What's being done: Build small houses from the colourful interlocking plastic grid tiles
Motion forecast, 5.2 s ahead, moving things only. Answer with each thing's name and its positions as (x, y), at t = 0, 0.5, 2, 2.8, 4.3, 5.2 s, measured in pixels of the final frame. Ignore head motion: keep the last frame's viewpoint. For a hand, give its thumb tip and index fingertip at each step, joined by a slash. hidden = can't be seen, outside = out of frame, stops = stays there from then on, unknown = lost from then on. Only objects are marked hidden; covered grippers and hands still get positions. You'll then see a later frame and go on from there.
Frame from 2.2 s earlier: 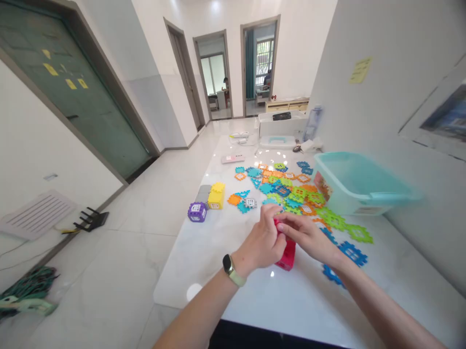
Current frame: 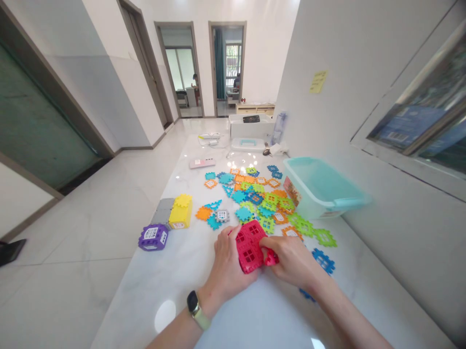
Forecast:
red grid-tile house: (251, 246) (252, 245) (252, 251) (258, 259) (268, 274) (269, 273)
single red grid tile: (272, 257) (274, 252) (274, 257) (284, 251) (278, 261) (267, 255)
left hand: (254, 267)/(241, 227) (253, 270)/(244, 230) (249, 251)/(250, 239) (255, 264)/(251, 253) (269, 271)/(261, 242) (265, 268)/(263, 245)
right hand: (273, 258)/(270, 259) (277, 255)/(269, 256) (277, 259)/(270, 259) (276, 248)/(269, 252) (273, 274)/(261, 249) (275, 270)/(268, 255)

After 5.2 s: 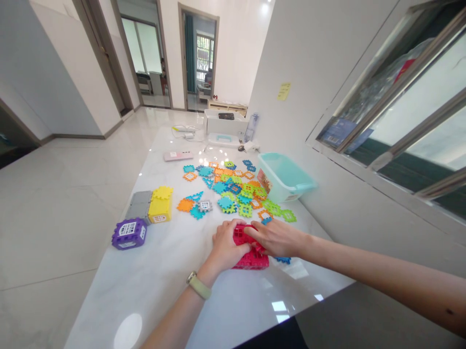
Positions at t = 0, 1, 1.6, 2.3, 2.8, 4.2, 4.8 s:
red grid-tile house: (251, 248) (249, 260) (246, 258) (246, 259) (249, 258) (250, 260) (252, 262)
left hand: (248, 245)/(245, 226) (244, 239)/(244, 237) (242, 240)/(249, 234) (241, 240)/(248, 233) (239, 246)/(240, 245) (243, 256)/(235, 248) (248, 260)/(251, 259)
right hand: (256, 244)/(249, 234) (256, 242)/(250, 238) (247, 252)/(253, 244) (247, 248)/(257, 241) (248, 249)/(259, 242) (249, 241)/(256, 240) (251, 242)/(255, 240)

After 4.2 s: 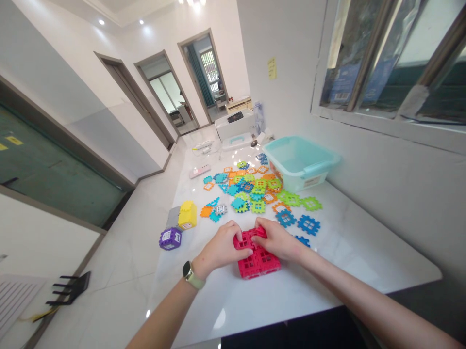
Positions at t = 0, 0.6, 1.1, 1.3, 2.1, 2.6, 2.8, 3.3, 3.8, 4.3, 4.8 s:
red grid-tile house: (256, 255) (258, 257) (256, 248) (254, 245) (245, 242) (248, 242) (248, 242) (244, 247) (239, 243) (234, 243) (228, 234)
single red grid tile: (259, 234) (257, 231) (265, 222) (250, 213) (242, 227) (249, 227) (249, 227) (250, 232) hidden hidden hidden
left hand: (250, 252)/(240, 245) (251, 255)/(254, 254) (241, 241)/(241, 229) (241, 242)/(239, 226) (240, 242)/(227, 213) (238, 239)/(224, 212) (238, 238)/(225, 212) (234, 235)/(225, 212) (231, 231)/(223, 211) (224, 228)/(217, 210) (217, 229)/(210, 213)
right hand: (257, 237)/(262, 235) (260, 238)/(261, 236) (258, 226)/(262, 225) (247, 217)/(248, 217) (238, 230)/(233, 230) (243, 230)/(243, 232) (246, 232)/(243, 237) (244, 239)/(245, 240) (240, 233)/(240, 239) (235, 233)/(235, 238) (234, 234)/(228, 230)

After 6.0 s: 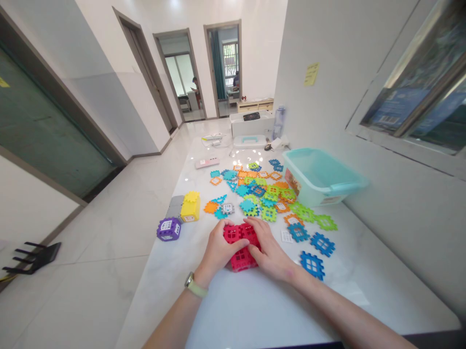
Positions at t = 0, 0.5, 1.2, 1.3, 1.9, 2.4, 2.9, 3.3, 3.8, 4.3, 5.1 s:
red grid-tile house: (242, 246) (249, 250) (251, 252) (252, 253) (252, 255) (247, 260) (245, 249) (251, 238) (241, 238) (246, 242) (243, 239)
left hand: (247, 240)/(235, 228) (246, 248)/(243, 230) (248, 245)/(244, 229) (248, 245)/(243, 231) (238, 231)/(240, 236) (238, 232)/(241, 231) (233, 227)/(234, 229) (259, 279)/(235, 217) (239, 264)/(219, 213) (249, 277)/(237, 217) (231, 232)/(230, 213)
right hand: (252, 245)/(244, 222) (257, 235)/(253, 236) (257, 234)/(255, 240) (257, 233)/(254, 239) (254, 232)/(249, 231) (254, 235)/(250, 237) (251, 233)/(246, 219) (258, 221)/(256, 220) (256, 275)/(253, 209) (253, 271)/(249, 223) (252, 271)/(253, 211)

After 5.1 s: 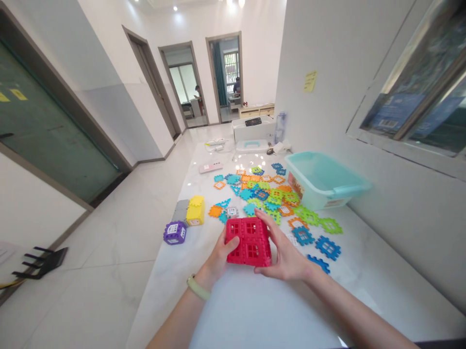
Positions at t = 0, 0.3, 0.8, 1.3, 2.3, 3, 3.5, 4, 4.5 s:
red grid-tile house: (248, 241) (247, 241) (246, 245) (249, 242) (254, 236) (243, 247) (246, 260) (247, 307) (226, 287)
left hand: (236, 234)/(235, 216) (245, 234)/(233, 218) (231, 229)/(233, 228) (246, 239)/(235, 223) (258, 270)/(236, 217) (251, 282)/(226, 232) (232, 260)/(231, 242) (247, 289)/(250, 254) (249, 329)/(248, 288)
right hand: (257, 273)/(257, 214) (259, 227)/(258, 209) (255, 235)/(252, 215) (260, 226)/(254, 214) (262, 220)/(255, 216) (265, 240)/(255, 217) (262, 241)/(247, 241) (267, 226)/(257, 226) (265, 229)/(254, 229)

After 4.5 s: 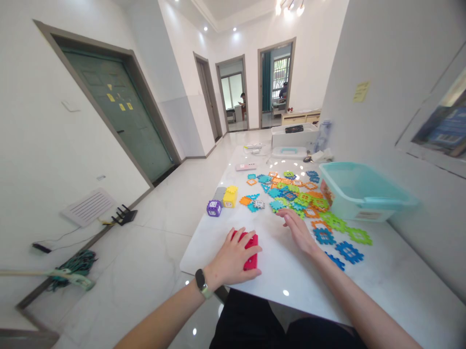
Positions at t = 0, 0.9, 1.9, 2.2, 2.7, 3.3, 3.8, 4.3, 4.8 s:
red grid-tile house: (248, 251) (209, 232) stops
purple tile house with white windows: (214, 207) (215, 207) (281, 223) (280, 221) (283, 224) (283, 224) (280, 222) stops
left hand: (260, 276)/(264, 252) (219, 207)/(212, 209) (284, 230)/(280, 211) (281, 229)/(278, 211) (280, 231)/(283, 216) (279, 231)/(282, 217) (282, 229)/(281, 213) (280, 220)/(278, 211) (280, 221)/(278, 211)
right hand: (286, 216)/(276, 216) (285, 214)/(279, 218) (287, 211)/(289, 214) (289, 212)/(289, 213) (296, 209)/(295, 208) (294, 209)/(292, 209) (289, 216)/(287, 212) (280, 223)/(279, 212) (281, 225)/(278, 218)

